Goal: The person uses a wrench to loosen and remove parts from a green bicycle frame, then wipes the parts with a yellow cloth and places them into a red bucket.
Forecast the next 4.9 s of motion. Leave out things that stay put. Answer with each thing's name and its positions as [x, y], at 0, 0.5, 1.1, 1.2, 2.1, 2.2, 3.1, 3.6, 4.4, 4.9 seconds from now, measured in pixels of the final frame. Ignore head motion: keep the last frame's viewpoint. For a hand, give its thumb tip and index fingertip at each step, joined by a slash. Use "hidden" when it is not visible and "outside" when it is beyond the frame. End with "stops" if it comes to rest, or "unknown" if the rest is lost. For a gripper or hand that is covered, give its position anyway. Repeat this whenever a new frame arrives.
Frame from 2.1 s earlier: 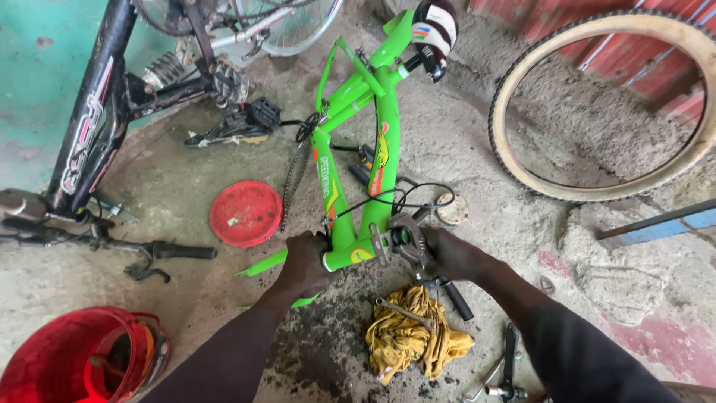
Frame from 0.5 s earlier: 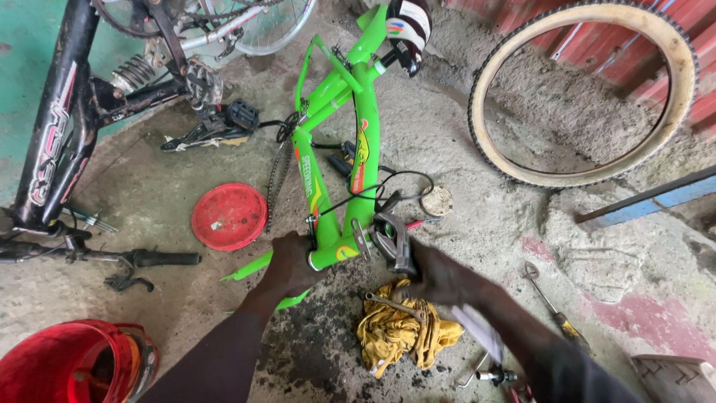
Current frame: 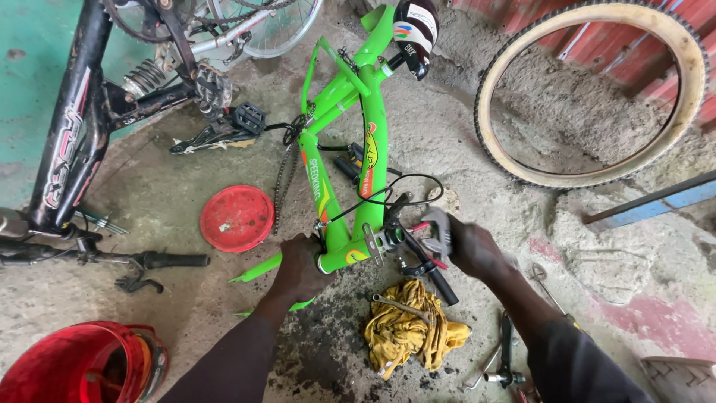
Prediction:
adjustable wrench: [441, 237] [481, 307] [481, 307] [481, 307] [481, 307] [461, 276] [425, 300] [427, 293] [440, 280] [411, 290]
right hand: [447, 253]/[442, 225] [421, 224]/[415, 232] [398, 247]/[399, 220] [387, 233]/[406, 235] [430, 235]/[429, 234] [449, 273]/[463, 255] [415, 296]/[421, 322] [402, 308]/[400, 294] [422, 290]/[427, 264] [406, 282]/[393, 290]

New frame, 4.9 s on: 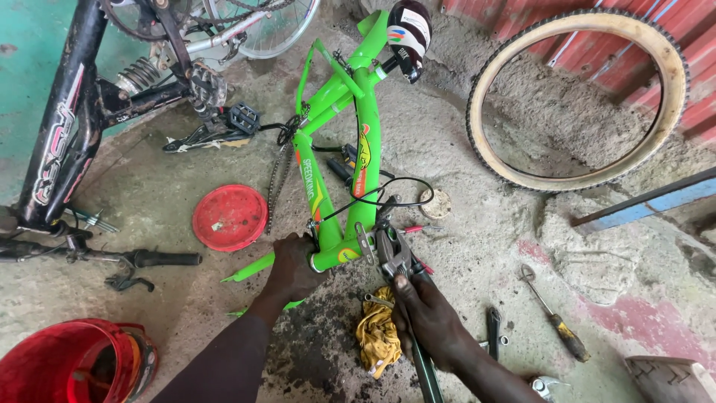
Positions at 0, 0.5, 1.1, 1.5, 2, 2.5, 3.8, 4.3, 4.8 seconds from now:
adjustable wrench: [403, 285] [406, 236] [458, 271] [492, 303] stops
black lock nut: [385, 234] [390, 237] [385, 236] [382, 234] [383, 234] [383, 233] [390, 232] [387, 284] [353, 286]
yellow cloth: [379, 331] [379, 331] [379, 331] [379, 331] [379, 331] [379, 331] [379, 331] [379, 331] [401, 341]
small flat spanner: [377, 300] [377, 300] [377, 300] [377, 300] [377, 300] [377, 300] [377, 300] [377, 300] [401, 331]
right hand: [398, 279]/[386, 288] [413, 239]/[406, 226] [449, 290]/[464, 283] [378, 223]/[393, 234] [379, 228]/[394, 232] [374, 236]/[385, 229] [400, 239]/[395, 241] [374, 287]/[382, 279] [378, 293]/[387, 274]

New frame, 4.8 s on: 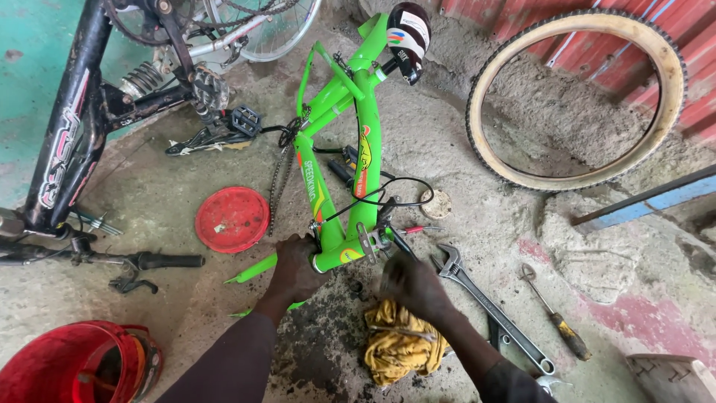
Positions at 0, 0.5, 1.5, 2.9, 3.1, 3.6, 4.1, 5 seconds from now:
green bicycle fork: [257, 269] [257, 269] [258, 269] [253, 270] [252, 271] [269, 262] [274, 268] [274, 268]
metal bracket: [366, 242] [369, 229] [359, 235] [372, 307] stops
black threaded bearing race: [375, 240] hidden hidden [390, 245] [388, 244] [391, 243] [391, 242] [397, 241]
left hand: [334, 271]/[324, 263] [330, 275]/[322, 262] [329, 269]/[324, 263] [330, 271]/[321, 261] [327, 290]/[315, 254] [321, 253]/[334, 249] [331, 260]/[339, 262] [327, 252]/[327, 277]
right hand: [380, 294]/[388, 275] [368, 240]/[374, 228] [372, 251]/[364, 236] [391, 255]/[376, 229] [387, 273]/[378, 232] [378, 241]/[388, 240] [396, 250]/[395, 221] [390, 246]/[391, 226]

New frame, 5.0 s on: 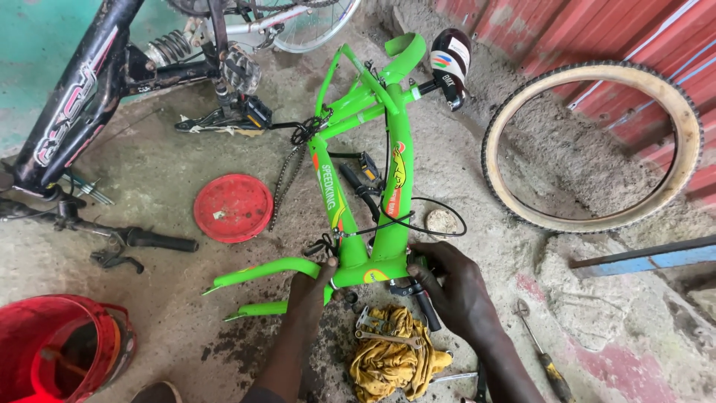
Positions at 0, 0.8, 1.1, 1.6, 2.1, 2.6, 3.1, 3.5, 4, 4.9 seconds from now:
black threaded bearing race: [415, 261] [412, 264] [411, 264] [413, 265] [414, 267] [405, 283] [415, 257] [401, 276] [412, 263] [401, 265]
left hand: [334, 258]/[329, 284] [330, 256]/[340, 280] [331, 257]/[341, 276] [333, 260]/[338, 277] [330, 259]/[332, 276] [320, 264]/[317, 275] [318, 266]/[318, 274] [337, 258]/[336, 276] [333, 259]/[338, 277] [325, 255]/[329, 271]
right hand: [410, 266]/[410, 244] [404, 269]/[405, 248] [401, 282]/[407, 246] [416, 280]/[409, 244] [416, 289]/[406, 253] [450, 325]/[446, 307] [421, 260]/[432, 259] [414, 245]/[402, 235] [408, 250]/[414, 247] [403, 248]/[402, 250]

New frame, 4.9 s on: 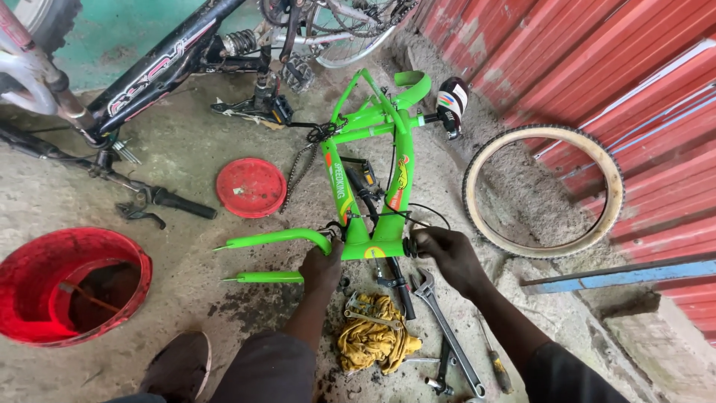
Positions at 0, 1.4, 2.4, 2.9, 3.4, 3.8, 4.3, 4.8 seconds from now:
black threaded bearing race: [409, 246] [411, 245] [410, 245] [412, 245] [412, 244] [412, 245] [413, 245] [434, 232]
right hand: [415, 232]/[410, 236] [420, 226]/[414, 240] [415, 233]/[416, 228] [413, 257]/[413, 229] [428, 225]/[427, 236] [412, 261]/[413, 235] [414, 258]/[412, 237] [441, 230]/[431, 217]

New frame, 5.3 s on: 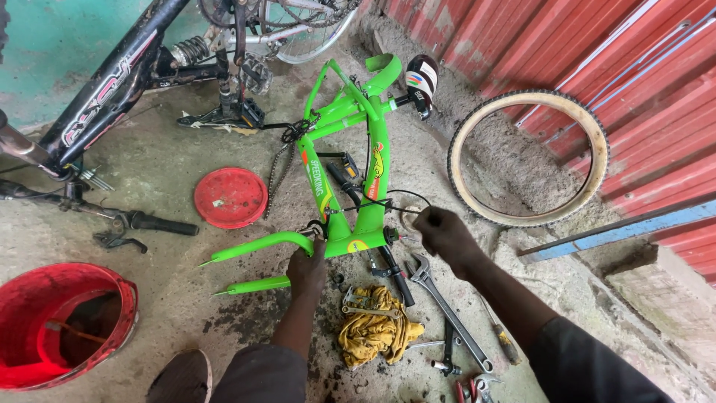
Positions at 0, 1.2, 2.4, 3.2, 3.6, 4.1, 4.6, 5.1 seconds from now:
green bicycle frame: [348, 169] [396, 119] stops
green bicycle fork: [266, 241] [276, 290] stops
black threaded bearing race: [418, 222] [447, 258] [434, 207] [399, 205] [400, 207] [397, 202] [396, 208] [412, 188]
ball bearing ring: hidden [436, 260] [442, 208] [432, 195] [437, 197] [451, 195] [458, 196] [437, 208]
left hand: [317, 238]/[312, 252] [315, 200]/[320, 202] [412, 205]/[422, 179] [387, 208]/[404, 193] [388, 206]/[419, 183] [380, 197]/[416, 177] [383, 223]/[415, 178] [420, 226]/[424, 159]
right hand: [415, 221]/[415, 228] [443, 303]/[422, 242] [435, 251]/[456, 237] [453, 193]/[443, 194] [466, 186]/[451, 192] [486, 182]/[466, 195] [495, 183]/[475, 195] [451, 199]/[445, 212]

